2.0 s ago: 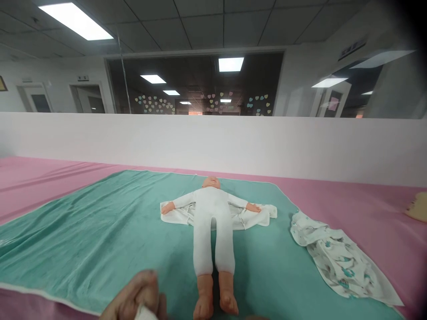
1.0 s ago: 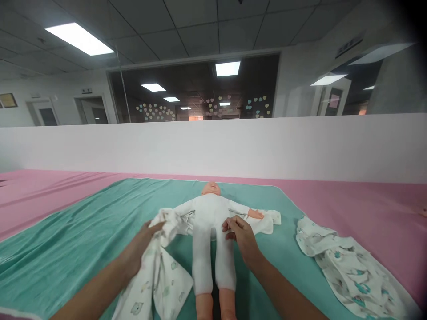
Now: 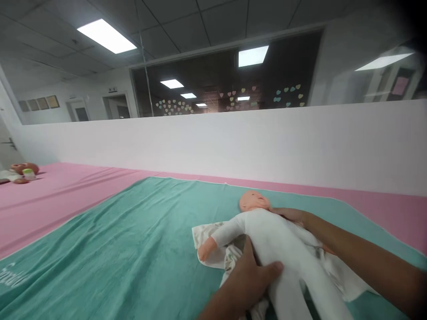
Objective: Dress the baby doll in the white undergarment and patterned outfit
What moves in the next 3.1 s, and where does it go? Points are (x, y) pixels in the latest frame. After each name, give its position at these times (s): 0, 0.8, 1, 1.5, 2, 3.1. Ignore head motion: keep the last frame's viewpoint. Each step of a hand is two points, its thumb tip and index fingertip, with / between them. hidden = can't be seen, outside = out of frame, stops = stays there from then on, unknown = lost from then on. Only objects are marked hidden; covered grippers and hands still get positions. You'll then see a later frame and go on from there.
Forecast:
baby doll with white cloth body: (280, 253) (209, 216) (196, 209) (172, 206) (167, 210) (167, 210)
white baby shirt with olive print: (327, 267) (327, 267) (327, 267) (327, 267) (327, 267) (269, 241)

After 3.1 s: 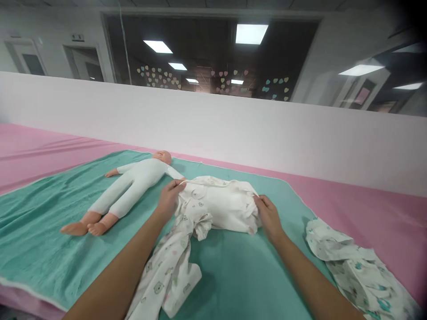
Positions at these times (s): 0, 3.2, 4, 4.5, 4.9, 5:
white baby pants with teal print: (364, 276) (364, 276) (322, 224) (293, 188) (256, 232) (251, 234)
right hand: (254, 198)/(252, 205) (340, 303)/(324, 290) unknown

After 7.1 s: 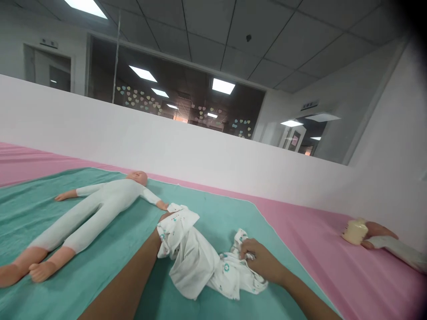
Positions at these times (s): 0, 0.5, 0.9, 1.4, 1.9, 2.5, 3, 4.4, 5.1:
white baby shirt with teal print: (202, 264) (193, 250) (197, 248) (227, 242) (250, 216) (304, 208) hidden (231, 277) (197, 239)
white baby pants with teal print: (244, 267) (304, 284) stops

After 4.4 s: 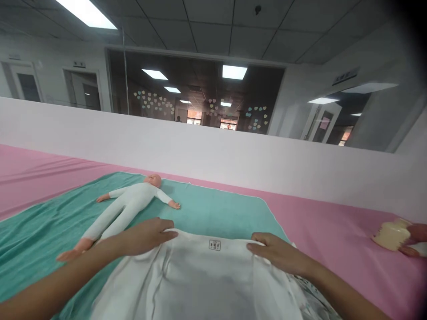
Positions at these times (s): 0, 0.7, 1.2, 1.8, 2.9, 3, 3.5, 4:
white baby shirt with teal print: (207, 280) (201, 225) (208, 221) (205, 227) (206, 231) (206, 230) (209, 218) (211, 220)
right hand: (251, 242)/(261, 254) (227, 211)/(227, 212) (222, 227)/(225, 221) (229, 232)/(233, 228) (212, 220)/(216, 215) (214, 217)/(219, 209) (217, 209)/(221, 203) (215, 214)/(219, 209)

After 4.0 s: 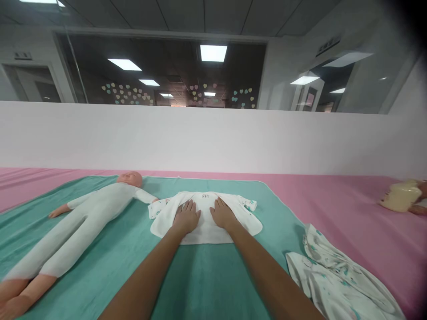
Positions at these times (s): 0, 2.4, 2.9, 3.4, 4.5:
baby doll with white cloth body: (97, 209) (55, 197) (219, 225) (225, 223) (213, 220)
white baby shirt with teal print: (206, 216) (206, 216) (206, 216) (206, 216) (177, 218)
right hand: (211, 208)/(215, 200) (96, 181)/(109, 170) (238, 204)/(226, 208) (242, 207)/(234, 210) (229, 210)/(230, 205)

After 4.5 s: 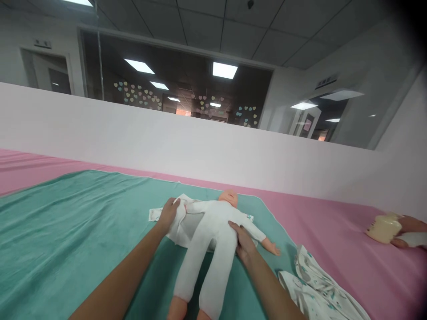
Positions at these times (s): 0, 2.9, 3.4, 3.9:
baby doll with white cloth body: (215, 229) (209, 211) (211, 214) (212, 228)
white baby shirt with teal print: (181, 224) (238, 225) (250, 219) (237, 218)
left hand: (180, 199)/(180, 204) (226, 207)/(224, 208) (228, 206)/(227, 202) (206, 196)/(208, 197)
right hand: (230, 221)/(231, 217) (249, 208)/(251, 215) (241, 204)/(237, 201) (208, 221)/(200, 207)

